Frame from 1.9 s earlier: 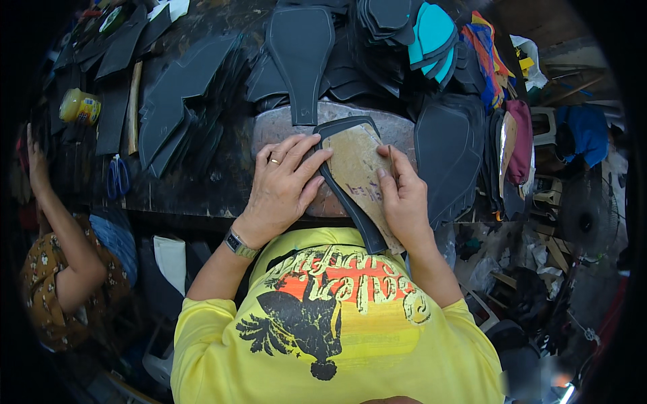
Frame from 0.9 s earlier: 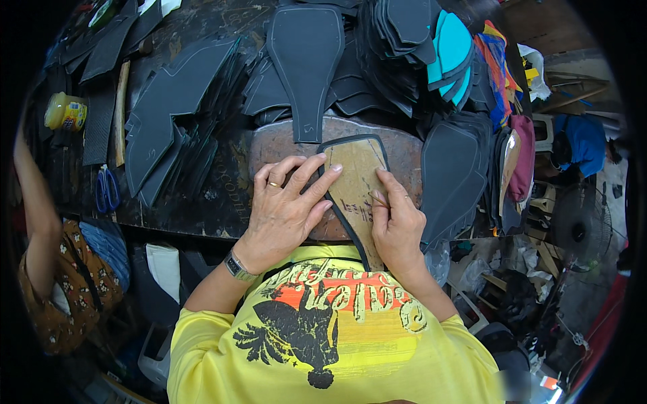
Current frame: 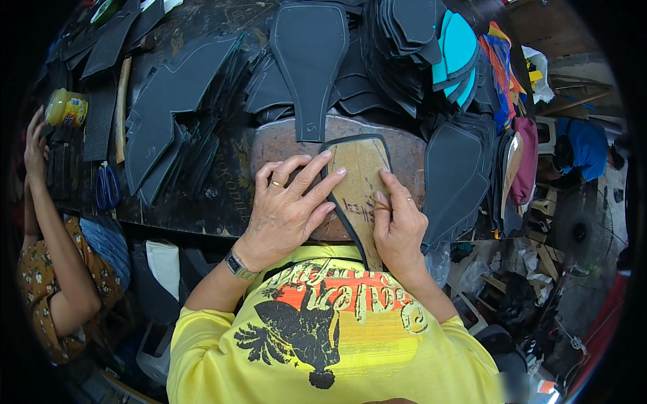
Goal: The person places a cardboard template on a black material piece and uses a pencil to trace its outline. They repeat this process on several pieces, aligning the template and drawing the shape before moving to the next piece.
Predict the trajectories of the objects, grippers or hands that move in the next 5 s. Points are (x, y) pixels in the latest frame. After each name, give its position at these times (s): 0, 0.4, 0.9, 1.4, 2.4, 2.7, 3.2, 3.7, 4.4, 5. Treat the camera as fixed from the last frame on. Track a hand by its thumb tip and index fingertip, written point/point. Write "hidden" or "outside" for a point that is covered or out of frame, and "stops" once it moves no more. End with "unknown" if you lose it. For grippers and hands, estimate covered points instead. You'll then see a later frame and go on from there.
thin brown pencil: (380, 203) (380, 203) (379, 202) (377, 204) (430, 168) (431, 162) (425, 166) (418, 161) (408, 142) (384, 142)
left hand: (328, 209)/(340, 172) (327, 208)/(339, 173) (327, 208)/(339, 173) (345, 212)/(345, 166) (349, 208)/(362, 170) (347, 213)/(361, 168) (345, 217)/(363, 167) (347, 217)/(361, 167) (349, 218)/(362, 167) (351, 217)/(366, 166)
right hand: (380, 195)/(385, 171) (379, 197)/(383, 172) (378, 198)/(382, 171) (375, 200)/(381, 169) (419, 164)/(412, 153) (424, 165)/(418, 156) (417, 168)/(412, 159) (404, 166)/(402, 159) (392, 150)/(389, 145) (381, 137)/(383, 132)

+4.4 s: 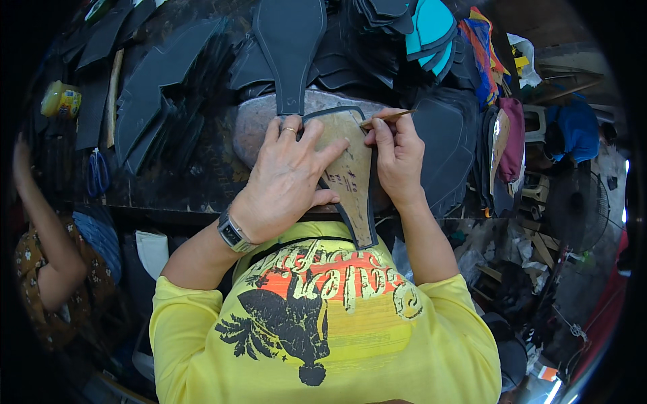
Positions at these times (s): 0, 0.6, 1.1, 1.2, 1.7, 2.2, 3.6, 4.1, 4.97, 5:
brown cardboard template: (347, 165) (345, 169) (341, 167) (339, 167) (343, 167) (342, 167) (356, 175) (412, 149) (483, 157) (484, 158)
thin brown pencil: (388, 117) (364, 117) (357, 129) (349, 135) (329, 142) (329, 131) hidden (453, 138) (514, 162) (515, 163)
black sole-shaped piece: (347, 165) (346, 169) (341, 167) (340, 167) (344, 167) (343, 167) (350, 168) (354, 166) (269, 35) (269, 35)
left hand: (332, 194)/(343, 141) (334, 192)/(347, 139) (317, 211)/(329, 161) (316, 211)/(329, 161) (312, 212)/(326, 161) (316, 213)/(331, 161) (326, 224)/(345, 170) (327, 149)/(318, 109) (423, 136)/(432, 108) (423, 136)/(433, 104)
right hand: (373, 125)/(370, 121) (361, 112)/(363, 108) (340, 139)/(338, 132) (335, 145)/(332, 139) (323, 151)/(319, 145) (325, 138)/(322, 129) (366, 166)/(386, 152) (444, 134)/(443, 131) (510, 159)/(508, 149) (511, 160)/(509, 150)

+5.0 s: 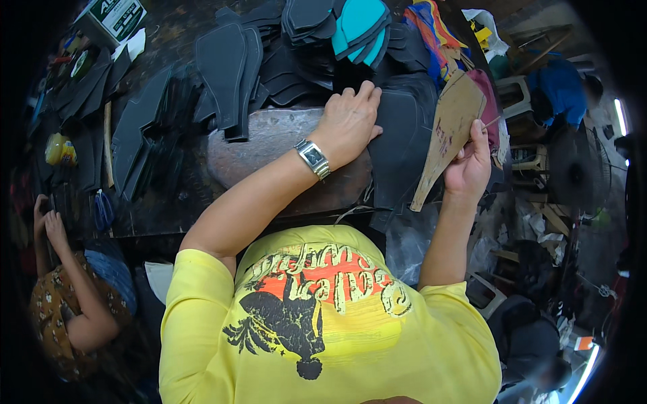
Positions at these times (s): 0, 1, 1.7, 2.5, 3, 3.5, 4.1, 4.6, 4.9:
brown cardboard template: (452, 129) (337, 176) (311, 160) stops
thin brown pencil: (485, 125) (372, 132) (331, 127) (333, 137) (332, 141) (328, 143) (335, 135) (327, 140) (327, 140)
black sole-shaped piece: (397, 136) (304, 145) (303, 159) stops
left hand: (383, 123)/(384, 90) (267, 116)/(264, 113) (275, 156)/(280, 135) (274, 170)/(288, 140) (276, 170)/(290, 142) (276, 171)/(288, 142) (274, 151)/(292, 133) (260, 141)/(283, 116) (287, 150)/(289, 122)
right hand: (480, 124)/(475, 115) (354, 148)/(353, 136) (329, 136)/(328, 117) (331, 145)/(330, 122) (332, 147)/(329, 121) (332, 150)/(327, 124) (331, 146)/(329, 123) (329, 150)/(329, 122) (329, 151)/(327, 122)

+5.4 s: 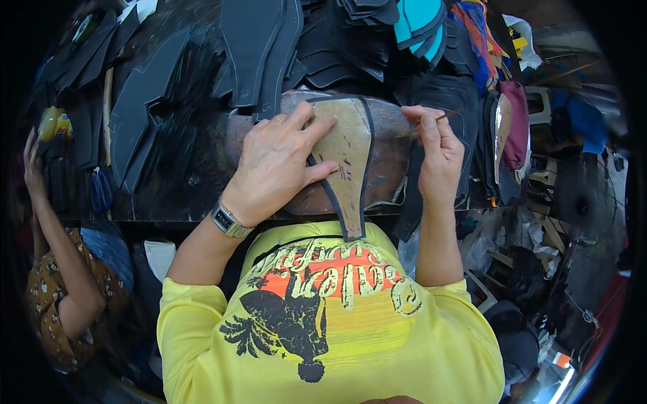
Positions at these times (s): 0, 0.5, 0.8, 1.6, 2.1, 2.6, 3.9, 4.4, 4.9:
brown cardboard template: (344, 156) (345, 156) (344, 157) (346, 155) (346, 156) (347, 158) (344, 161) (344, 158) (353, 174)
thin brown pencil: (435, 120) (404, 127) (404, 126) (392, 110) (394, 96) (367, 85) (336, 119) (387, 144) (378, 164)
left hand: (330, 165)/(329, 122) (331, 168)/(345, 133) (332, 168)/(353, 135) (334, 166)/(353, 136) (335, 169)/(354, 138) (331, 164)/(347, 136) (330, 197)/(332, 162) (334, 149)/(328, 96) (347, 174)/(339, 131)
right hand: (423, 116)/(406, 111) (393, 128)/(390, 120) (393, 128)/(390, 120) (378, 112)/(375, 109) (381, 95)/(376, 93) (351, 89)/(345, 87) (320, 133)/(318, 129) (383, 141)/(377, 132) (354, 176)/(369, 154)

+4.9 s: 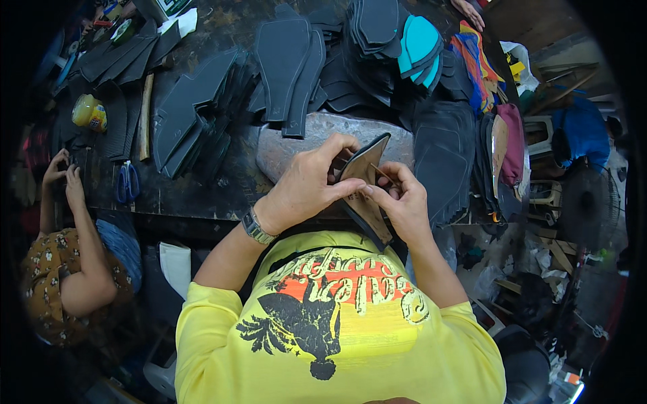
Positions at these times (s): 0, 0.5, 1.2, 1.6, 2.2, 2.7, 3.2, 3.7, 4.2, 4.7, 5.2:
brown cardboard template: (364, 187) (357, 188) (485, 169) (494, 177) (383, 192) (379, 181) (369, 175) stops
thin brown pencil: (386, 180) (395, 183) (507, 183) (510, 193) (427, 178) (411, 168) (395, 168) (393, 170) (392, 173) (390, 171) (395, 179)
black sole-shaped piece: (361, 182) (360, 173) (294, 77) stops
black sole-shaped piece: (441, 170) (441, 170) (441, 170) (438, 189) (349, 186) (366, 172) (363, 173) (365, 174) stops
left hand: (359, 184)/(353, 147) (352, 183)/(344, 131) (413, 154)/(426, 130) (440, 159)/(443, 141) (322, 195)/(329, 175) (348, 200)/(346, 180) (342, 191)/(339, 175) (347, 193)/(349, 156) (349, 193)/(350, 155) (355, 196)/(359, 159) (346, 167)/(353, 150)
right hand: (365, 190)/(378, 172) (376, 200)/(383, 184) (492, 183)/(499, 172) (499, 194)/(506, 183) (400, 194)/(407, 157) (395, 180)/(396, 152) (388, 176)/(385, 147) (385, 181)/(385, 152) (385, 181)/(385, 152) (383, 179)/(384, 149) (386, 192)/(391, 158)

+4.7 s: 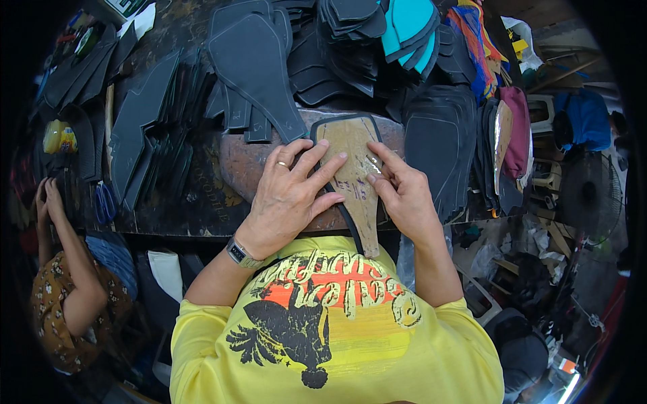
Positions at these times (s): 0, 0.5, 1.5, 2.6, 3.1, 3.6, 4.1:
thin brown pencil: (377, 168) (384, 176) (415, 148) (408, 129) (399, 116) (370, 113) (371, 110)
left hand: (338, 199)/(340, 158) (326, 168)/(333, 147) (347, 198)/(350, 155) (349, 198)/(362, 159) (351, 198)/(361, 160) (352, 196)/(358, 160) (338, 205)/(351, 177)
right hand: (370, 176)/(370, 142) (373, 191)/(378, 152) (409, 150)/(406, 138) (398, 128)/(393, 124) (387, 116)/(383, 113) (357, 116)/(351, 111) (358, 113)/(351, 109)

